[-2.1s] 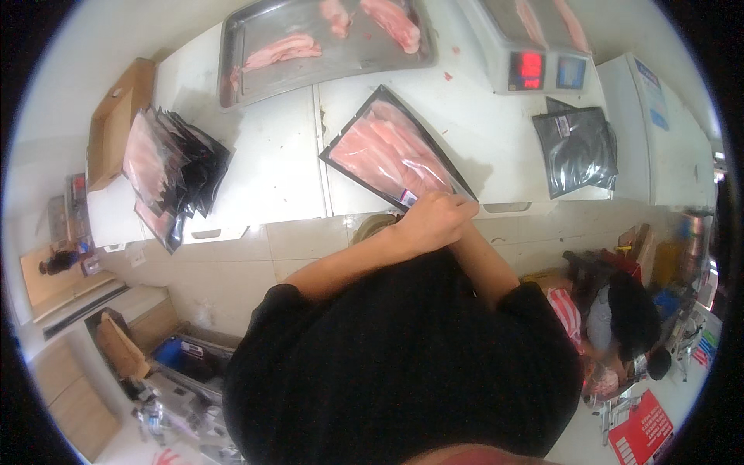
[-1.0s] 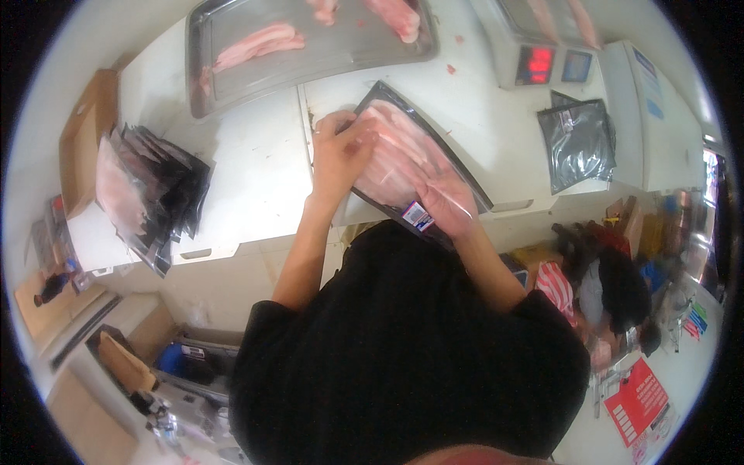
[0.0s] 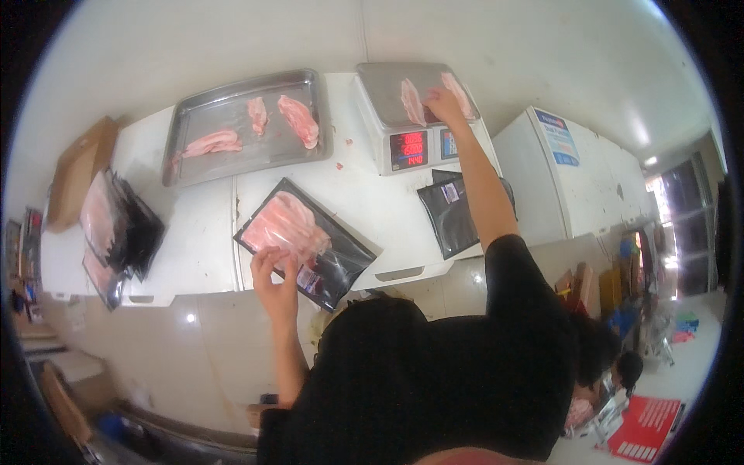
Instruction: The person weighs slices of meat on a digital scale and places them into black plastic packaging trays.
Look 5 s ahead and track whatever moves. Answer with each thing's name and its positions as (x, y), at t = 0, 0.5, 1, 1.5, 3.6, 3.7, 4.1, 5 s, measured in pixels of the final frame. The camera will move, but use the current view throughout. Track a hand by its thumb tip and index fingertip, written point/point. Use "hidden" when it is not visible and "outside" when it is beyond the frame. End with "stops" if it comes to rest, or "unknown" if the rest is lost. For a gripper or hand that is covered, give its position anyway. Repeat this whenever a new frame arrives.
pork belly slice: (412, 102) (409, 102) (424, 100) (428, 215) (413, 228) (416, 227) (427, 227) (417, 210)
left hand: (293, 257)/(286, 253) (345, 294)/(341, 293) (381, 270)/(376, 268) (412, 207)/(404, 197) (393, 237)/(387, 229) (393, 237)/(387, 230) (405, 243)/(399, 235) (383, 197)/(382, 201)
right hand: (422, 97)/(427, 88) (398, 93)/(408, 89) (407, 87)/(408, 80) (409, 189)/(402, 173) (416, 213)/(411, 206) (417, 211)/(411, 205) (424, 206)/(417, 202) (433, 199)/(382, 192)

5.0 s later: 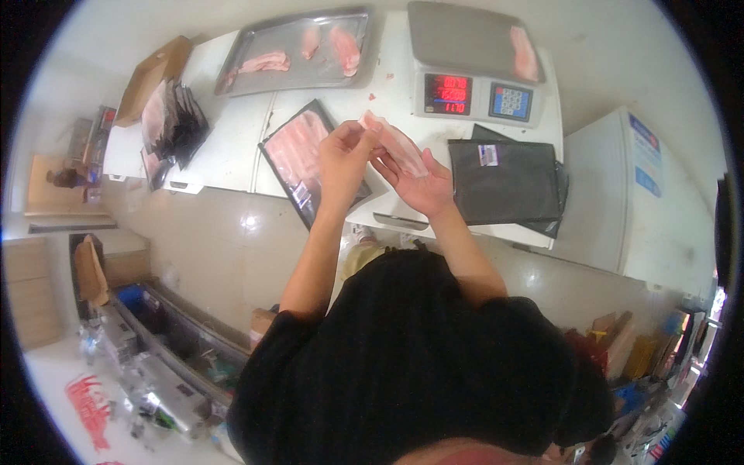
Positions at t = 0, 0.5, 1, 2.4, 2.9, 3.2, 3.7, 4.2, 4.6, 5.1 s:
black and clear vacuum bag with meat slices: (305, 160) (305, 160) (316, 159) (311, 152) (302, 141) (306, 143) (321, 156) stops
pork belly slice: (395, 145) (371, 170) (362, 235) (320, 145) (301, 124) (301, 119) (321, 131) stops
left hand: (376, 128)/(380, 133) (331, 152)/(329, 156) (347, 211)/(339, 206) (335, 219)/(334, 212) (328, 204)/(320, 199) (304, 146)/(305, 139) (307, 136)/(316, 124) (250, 122)/(257, 104) (153, 166)/(176, 142) (146, 163)/(162, 151)
right hand: (435, 144)/(386, 125) (415, 180)/(377, 158) (382, 251)/(374, 223) (320, 152)/(321, 133) (298, 138)/(307, 111) (300, 136)/(310, 110) (333, 156)/(333, 139) (362, 207)/(364, 193) (377, 223)/(381, 214) (386, 236)/(392, 228)

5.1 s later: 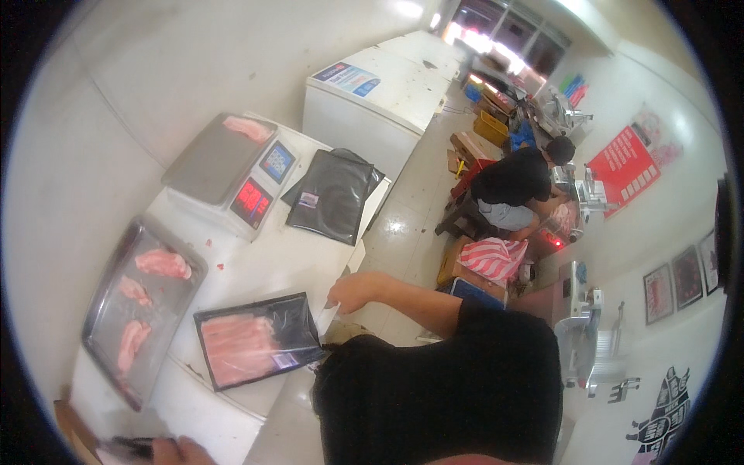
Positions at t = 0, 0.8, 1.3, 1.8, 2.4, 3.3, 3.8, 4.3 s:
pork belly slice: (246, 128) (246, 128) (246, 128) (246, 128) (245, 131) (251, 126) (245, 128) (272, 162)
left hand: (233, 454)/(224, 428) outside outside (294, 427)/(292, 423) (358, 362)/(354, 367) (347, 328)/(330, 336) (353, 326)/(338, 335) (311, 285)/(291, 278)
right hand: (345, 308)/(338, 304) (343, 319)/(336, 315) (347, 308)/(339, 303) (327, 222)/(324, 218) (245, 136)/(252, 121) (238, 145)/(240, 145) (228, 124)/(233, 130) (268, 157)/(253, 148)

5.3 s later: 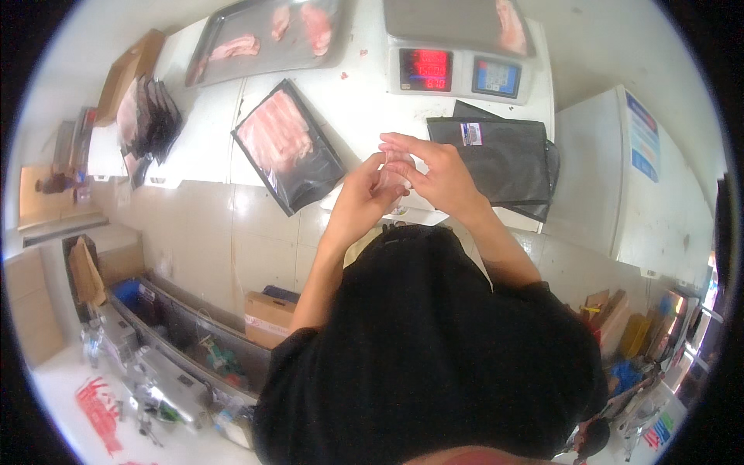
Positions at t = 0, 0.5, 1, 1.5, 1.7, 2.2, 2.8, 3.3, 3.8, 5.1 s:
pork belly slice: (394, 174) (384, 167) (361, 180) (362, 216) (336, 230) (245, 161) (256, 153) (257, 147) (257, 147) hidden
left hand: (402, 188)/(399, 166) (388, 168)/(383, 150) (321, 146)/(322, 146) (317, 197)/(309, 195) (319, 196)/(318, 194) (318, 199)/(316, 196) (268, 146)/(263, 142) (266, 145)/(262, 137) (246, 171)/(242, 169) (307, 193)/(304, 195)
right hand: (394, 166)/(386, 134) (385, 156)/(380, 120) (384, 152)/(350, 148) (392, 207)/(385, 189) (370, 222)/(368, 203) (282, 170)/(273, 152) (297, 178)/(301, 165) (363, 197)/(366, 186) (511, 36)/(527, 33) (510, 29)/(524, 34)

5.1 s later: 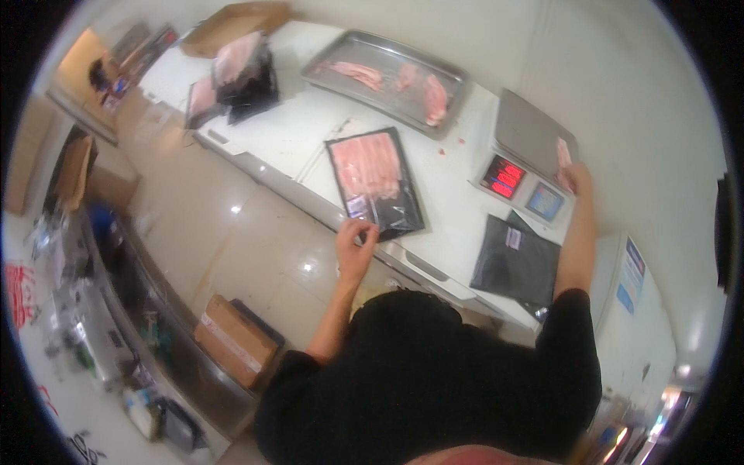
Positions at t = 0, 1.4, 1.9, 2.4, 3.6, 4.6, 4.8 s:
black and clear vacuum bag with meat slices: (374, 183) (374, 183) (374, 183) (374, 183) (374, 183) (371, 166) (371, 168)
pork belly slice: (564, 160) (477, 198) (446, 253) (454, 234) (442, 225) (363, 166) (362, 162)
left hand: (376, 229)/(372, 230) (448, 218)/(450, 196) (449, 239)/(455, 224) (451, 248)/(450, 227) (426, 193)/(423, 194) (382, 240)/(378, 237) (371, 200)/(372, 196)
right hand: (560, 166)/(568, 174) (489, 199)/(487, 172) (470, 238)/(479, 218) (467, 222)/(471, 206) (463, 223)/(437, 197) (373, 194)/(375, 172) (373, 191)/(377, 173)

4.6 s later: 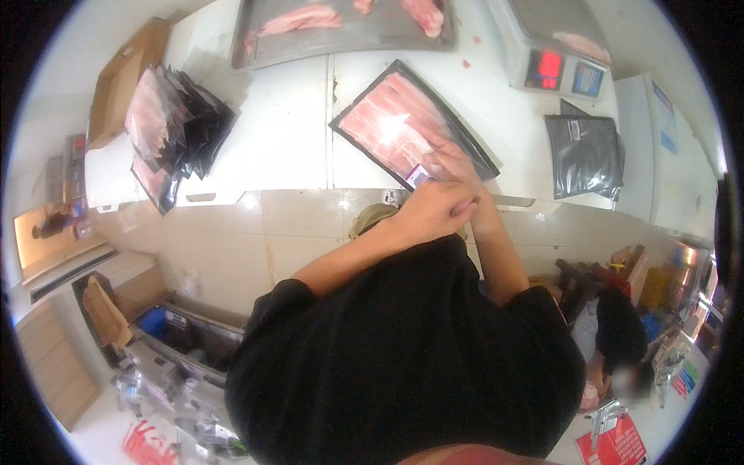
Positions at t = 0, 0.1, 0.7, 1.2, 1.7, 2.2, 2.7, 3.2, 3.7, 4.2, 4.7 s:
black and clear vacuum bag with meat slices: (409, 130) (408, 130) (418, 136) (425, 141) stops
pork belly slice: (581, 45) (581, 45) (581, 45) (581, 45) (581, 45) (564, 36) (565, 36) (565, 36) (616, 29) (593, 126) (571, 171)
left hand: (466, 206)/(460, 204) (430, 167)/(428, 162) (394, 138)/(396, 126) (377, 140)/(375, 124) (363, 182)/(357, 173) (411, 217)/(406, 212) (434, 211)/(431, 207) (436, 201)/(433, 196) (476, 182)/(474, 175) (588, 133)/(574, 102) (566, 166)/(559, 143)
right hand: (427, 159)/(409, 127) (424, 154)/(410, 126) (445, 177)/(448, 154) (500, 189)/(500, 181) (595, 52)/(596, 42) (583, 45)/(589, 41) (582, 43)/(588, 43) (582, 39)/(585, 36) (610, 8)/(600, 7) (593, 113)/(582, 95) (576, 158)/(576, 141)

